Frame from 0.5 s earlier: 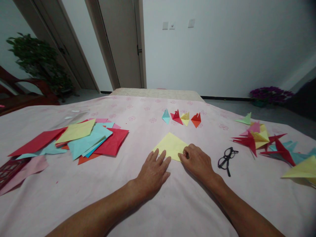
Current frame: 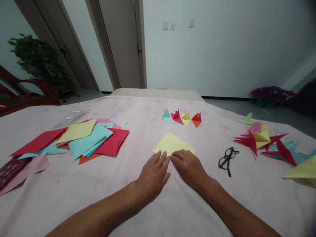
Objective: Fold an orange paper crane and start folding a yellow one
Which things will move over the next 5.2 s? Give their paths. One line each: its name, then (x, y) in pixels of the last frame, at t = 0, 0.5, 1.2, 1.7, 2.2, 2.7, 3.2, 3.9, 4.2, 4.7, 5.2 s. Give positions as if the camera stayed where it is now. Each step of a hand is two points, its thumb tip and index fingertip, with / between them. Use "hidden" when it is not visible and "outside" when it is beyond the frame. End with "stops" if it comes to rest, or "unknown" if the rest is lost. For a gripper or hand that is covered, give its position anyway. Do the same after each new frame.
yellow origami paper: (172, 144) (173, 145) (176, 148) (180, 152) (180, 154) (180, 157) (180, 157) (179, 157) (179, 158) (180, 158) (177, 156)
left hand: (170, 174)/(170, 158) (167, 172)/(167, 158) (165, 168)/(166, 155) (172, 175)/(174, 160) (170, 171)/(174, 160) (169, 170)/(173, 158) (167, 166)/(171, 156) (166, 165)/(167, 155) (168, 166)/(168, 156) (171, 171)/(175, 155) (171, 169)/(174, 155)
right hand: (175, 161)/(170, 159) (181, 173)/(173, 159) (187, 147)/(186, 139) (183, 145)/(181, 138) (182, 147)/(181, 148) (185, 148)/(177, 145) (182, 150)/(175, 150) (184, 153)/(176, 152) (188, 154)/(179, 154) (186, 148)/(180, 147) (182, 155)/(180, 148)

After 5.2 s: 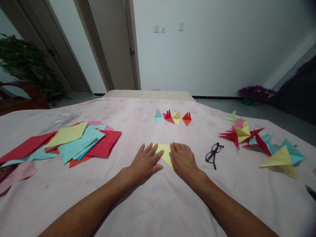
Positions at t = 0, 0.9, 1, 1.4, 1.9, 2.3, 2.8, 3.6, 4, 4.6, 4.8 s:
yellow origami paper: (167, 153) (170, 154) (171, 155) (169, 155) (166, 148) (174, 148) (171, 152) (174, 152) (176, 154) (175, 155) (174, 156)
right hand: (172, 152)/(170, 145) (179, 155)/(177, 146) (183, 153)/(180, 148) (176, 154)/(179, 157) (185, 156)/(179, 160) (192, 151)/(186, 155) (196, 154)/(185, 156) (181, 151)/(184, 137) (177, 147)/(177, 141) (179, 147)/(177, 144) (180, 146)/(176, 144)

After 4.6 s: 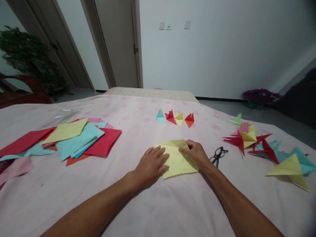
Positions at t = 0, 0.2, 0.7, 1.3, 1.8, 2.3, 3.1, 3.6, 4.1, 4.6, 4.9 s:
yellow origami paper: (177, 158) (176, 159) (175, 161) (175, 162) (173, 161) (169, 160) (170, 154) (172, 150) stops
left hand: (168, 167)/(171, 157) (163, 161)/(167, 153) (160, 156)/(160, 151) (160, 154)/(162, 147) (163, 156)/(166, 148) (157, 150)/(161, 146) (158, 154)/(161, 150) (154, 151)/(158, 149) (155, 148)/(155, 149) (158, 148)/(161, 146) (160, 153)/(166, 149)
right hand: (181, 149)/(179, 147) (182, 148)/(178, 146) (185, 152)/(176, 150) (188, 154)/(177, 152) (183, 152)/(179, 152) (177, 169)/(172, 162) (177, 166)/(166, 155) (177, 155)/(181, 162) (179, 154)/(184, 162) (180, 154)/(184, 161) (182, 155)/(185, 160)

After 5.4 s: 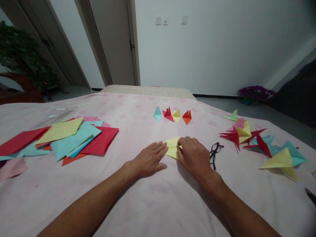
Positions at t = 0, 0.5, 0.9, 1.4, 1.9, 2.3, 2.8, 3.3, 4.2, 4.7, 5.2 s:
yellow origami paper: (172, 147) (172, 147) (170, 148) (172, 147) (176, 140) (170, 142) (168, 149) (170, 147) (175, 152) (174, 153) (171, 154)
left hand: (167, 168)/(170, 149) (166, 167)/(170, 149) (161, 165)/(167, 153) (166, 149)/(163, 139) (159, 141)/(159, 147) (155, 141)/(162, 135) (156, 150)/(158, 151) (163, 158)/(165, 153) (164, 162)/(167, 154) (163, 157)/(164, 146) (160, 151)/(161, 141)
right hand: (180, 147)/(179, 146) (165, 158)/(168, 143) (169, 156)/(175, 141) (183, 155)/(178, 140) (192, 147)/(181, 137) (173, 150)/(171, 154) (180, 158)/(177, 161) (176, 140)/(181, 130) (178, 144)/(175, 138) (178, 142)/(174, 142) (183, 149)/(172, 144)

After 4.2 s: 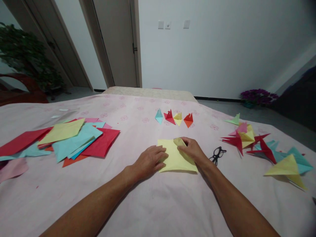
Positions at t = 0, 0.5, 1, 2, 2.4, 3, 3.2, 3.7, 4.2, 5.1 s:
yellow origami paper: (176, 156) (175, 157) (173, 158) (171, 160) (171, 160) (172, 159) (173, 159) (177, 160) (178, 159) (173, 161)
left hand: (165, 166)/(168, 158) (163, 160)/(165, 149) (161, 155)/(162, 144) (161, 152)/(170, 144) (163, 152)/(168, 145) (163, 154)/(167, 143) (163, 154)/(168, 144) (165, 155)/(170, 145) (165, 156)/(171, 147) (158, 151)/(163, 142)
right hand: (179, 147)/(176, 141) (179, 146)/(176, 145) (185, 153)/(173, 148) (184, 156)/(172, 152) (181, 156)/(173, 153) (183, 164)/(177, 151) (187, 161)/(180, 151) (189, 152)/(187, 153) (194, 147)/(189, 142) (188, 160)/(175, 159)

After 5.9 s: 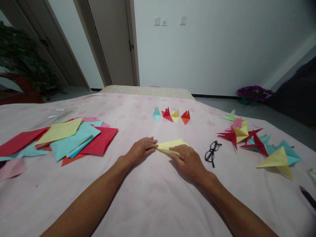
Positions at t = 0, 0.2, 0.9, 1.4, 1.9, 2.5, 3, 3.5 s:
yellow origami paper: (170, 147) (170, 146) (170, 147) (170, 148) (180, 150) (180, 162) (171, 169) (171, 169)
black-framed eyeglasses: (213, 151) (213, 151) (213, 151) (213, 151) (213, 151) (217, 165) hidden hidden
left hand: (155, 150)/(159, 146) (155, 148)/(158, 146) (155, 144)/(155, 145) (160, 151)/(168, 148) (158, 157)/(162, 145) (167, 156)/(171, 145) (199, 185)/(199, 166) (190, 191)/(188, 192)
right hand: (172, 153)/(169, 151) (174, 150)/(173, 151) (177, 152)/(179, 153) (181, 154)/(172, 147) (218, 144)/(207, 138) (223, 152)/(220, 152) (251, 172)/(235, 162) (261, 191)/(256, 192)

